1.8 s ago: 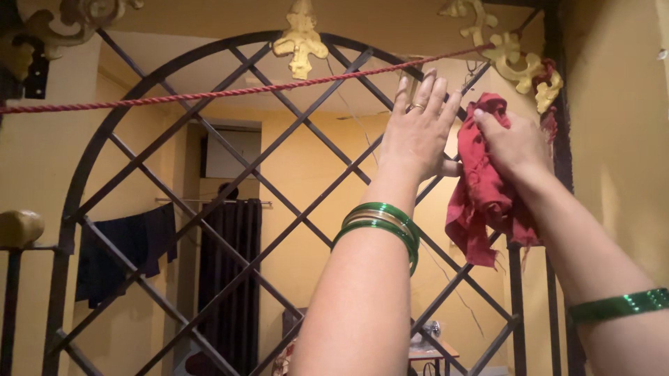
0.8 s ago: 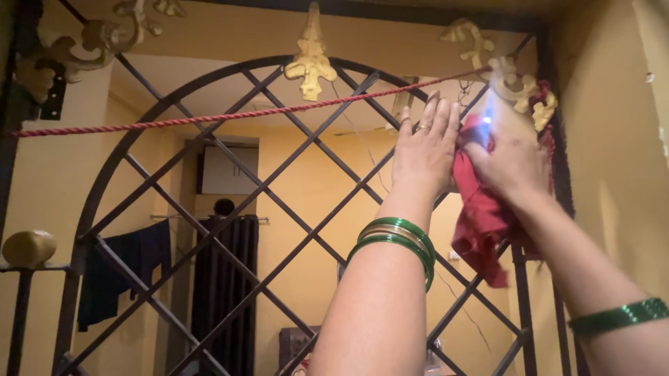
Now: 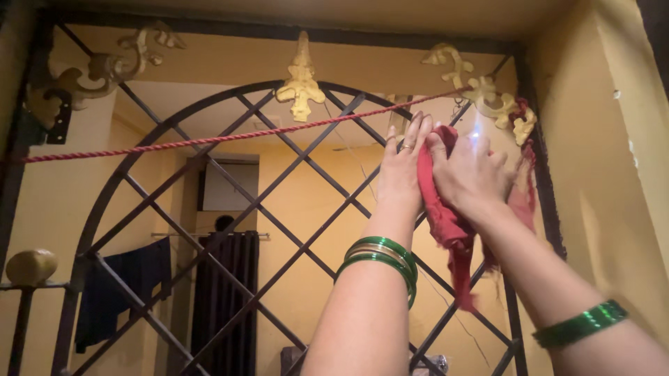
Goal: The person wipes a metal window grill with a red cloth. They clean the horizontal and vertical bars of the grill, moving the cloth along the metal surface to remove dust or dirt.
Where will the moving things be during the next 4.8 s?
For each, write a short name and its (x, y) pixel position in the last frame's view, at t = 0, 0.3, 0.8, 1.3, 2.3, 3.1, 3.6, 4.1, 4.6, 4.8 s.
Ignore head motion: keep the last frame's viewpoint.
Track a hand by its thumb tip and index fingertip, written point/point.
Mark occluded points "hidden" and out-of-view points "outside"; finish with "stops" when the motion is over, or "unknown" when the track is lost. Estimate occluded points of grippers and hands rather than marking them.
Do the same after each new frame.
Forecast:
red cloth: (452, 207) (474, 211) (462, 217) (465, 221) (473, 221) (466, 222) (463, 219) (476, 281) outside outside
left hand: (430, 171)/(438, 122) (445, 199)/(437, 123) (426, 164)/(436, 121) (429, 171)/(436, 124) (439, 196)/(437, 128) (429, 176)/(433, 126) (430, 171)/(437, 130) (445, 233)/(441, 180) (465, 341)/(461, 292) outside/(435, 352)
right hand: (436, 139)/(469, 141) (451, 130)/(469, 146) (444, 160)/(461, 148) (441, 160)/(461, 152) (445, 157)/(461, 150) (443, 158)/(458, 150) (446, 148)/(466, 159) (467, 233)/(496, 225) (470, 315)/(472, 314) outside/(487, 365)

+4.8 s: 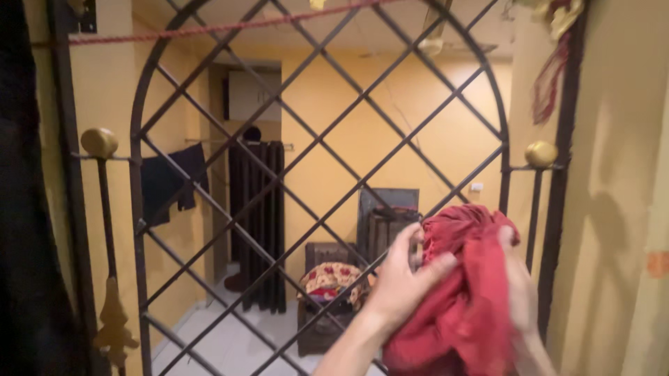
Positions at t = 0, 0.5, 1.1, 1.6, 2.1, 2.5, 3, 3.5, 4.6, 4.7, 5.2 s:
red cloth: (460, 292) (387, 354) (320, 365) (271, 268) (299, 274) (270, 267) (283, 267) (303, 275) (238, 207) (240, 208) (257, 220)
left hand: (454, 260)/(434, 223) (377, 352)/(353, 317) (260, 370)/(281, 353) (207, 244)/(192, 219) (223, 246)/(222, 245) (219, 246)/(219, 243) (214, 252)/(220, 240) (214, 250)/(218, 241) (214, 200)/(209, 181) (211, 198)/(209, 180) (198, 189)/(202, 167)
right hand: (483, 255)/(474, 235) outside/(435, 330) (333, 371)/(335, 344) (276, 295)/(260, 253) (259, 267)/(247, 245) (242, 246)/(229, 225) (250, 250)/(244, 231) (262, 262)/(260, 246) (219, 212)/(206, 174) (222, 212)/(205, 179) (231, 207)/(213, 184)

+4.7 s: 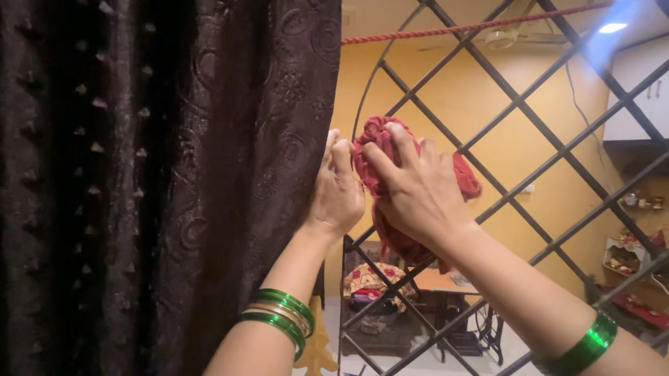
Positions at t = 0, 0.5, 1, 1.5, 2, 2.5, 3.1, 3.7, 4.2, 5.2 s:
red cloth: (408, 183) (423, 200) (454, 211) (409, 216) (412, 212) (421, 163) (379, 239) (400, 270) (432, 321) (419, 268)
left hand: (353, 174)/(354, 152) (338, 163)/(347, 135) (341, 165)/(347, 134) (338, 170)/(347, 138) (338, 164)/(347, 133) (337, 149)/(347, 136) (317, 168)/(305, 133) (391, 283)/(378, 248) (455, 337)/(389, 270) (423, 275)/(409, 234)
right hand: (378, 189)/(368, 145) (387, 183)/(369, 155) (399, 196)/(382, 182) (373, 185)/(360, 155) (369, 179)/(357, 145) (387, 135)/(375, 101) (355, 214)/(324, 186) (402, 277)/(401, 237) (436, 308)/(420, 255) (422, 291)/(425, 275)

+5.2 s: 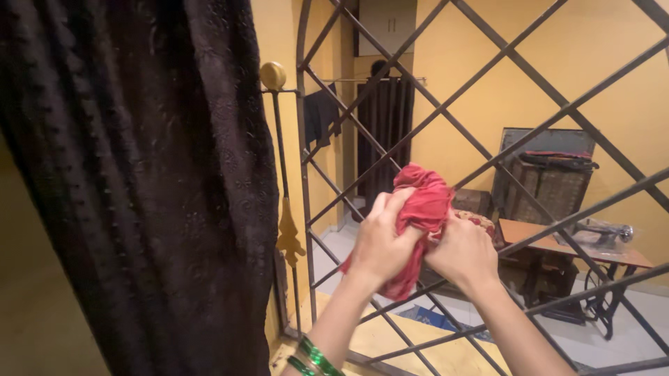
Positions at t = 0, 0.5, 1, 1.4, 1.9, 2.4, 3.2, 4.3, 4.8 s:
red cloth: (416, 217) (403, 192) (393, 190) (413, 211) (401, 195) (337, 198) (334, 191) (352, 218) (366, 223)
left hand: (419, 224)/(411, 187) (412, 219)/(403, 179) (398, 206)/(393, 169) (420, 219)/(406, 188) (414, 215)/(404, 181) (351, 207)/(330, 182) (352, 199)/(331, 178) (370, 240)/(362, 212) (385, 238)/(369, 211)
right hand: (430, 237)/(439, 224) (432, 231)/(438, 218) (437, 225)/(442, 217) (431, 226)/(437, 215) (429, 234)/(430, 214) (434, 233)/(437, 222) (437, 234)/(442, 228) (429, 238)/(433, 224) (428, 238)/(433, 228)

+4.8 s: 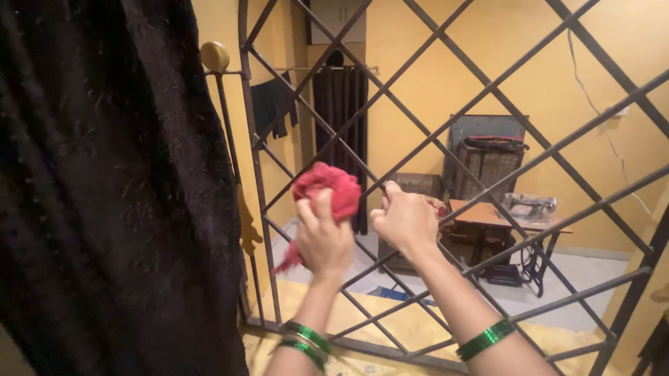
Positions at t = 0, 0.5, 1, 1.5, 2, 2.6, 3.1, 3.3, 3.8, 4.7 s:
red cloth: (324, 201) (364, 253) (361, 252) (366, 258) (424, 242) (455, 261) (535, 210) (462, 251) (558, 206) (520, 204)
left hand: (344, 214)/(325, 189) (379, 271)/(364, 243) (383, 268)/(366, 242) (385, 270)/(364, 242) (444, 262)/(434, 229) (457, 246)/(454, 211) (403, 190)/(394, 176) (408, 194)/(398, 181) (408, 190)/(400, 174) (421, 199)/(406, 178)
right hand: (383, 211)/(388, 202) (381, 193)/(384, 193) (381, 206)/(386, 186) (413, 241)/(405, 207) (476, 264)/(476, 239) (463, 274)/(502, 218) (515, 224)/(511, 182) (439, 259)/(425, 246) (533, 199)/(521, 185) (493, 217)/(469, 192)

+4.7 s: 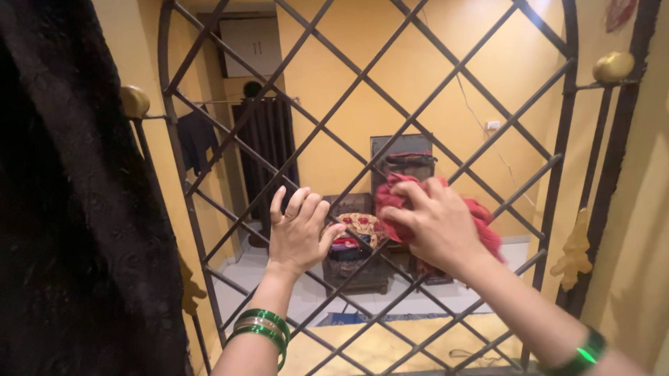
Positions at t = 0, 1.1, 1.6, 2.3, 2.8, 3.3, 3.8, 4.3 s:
red cloth: (431, 217) (499, 243) (445, 298) (464, 284) (453, 274) (491, 236) (461, 274) (440, 279)
left hand: (343, 226)/(326, 206) (388, 261)/(381, 218) (399, 264)/(404, 224) (399, 251)/(408, 213) (401, 248)/(411, 215) (398, 247)/(410, 213) (399, 245)/(409, 207) (438, 256)/(414, 200)
right hand: (411, 233)/(385, 213) (504, 245)/(499, 208) (448, 309)/(451, 271) (460, 275)/(489, 246) (439, 267)/(474, 250) (487, 218)/(527, 197) (466, 272)/(486, 240) (435, 283)/(460, 253)

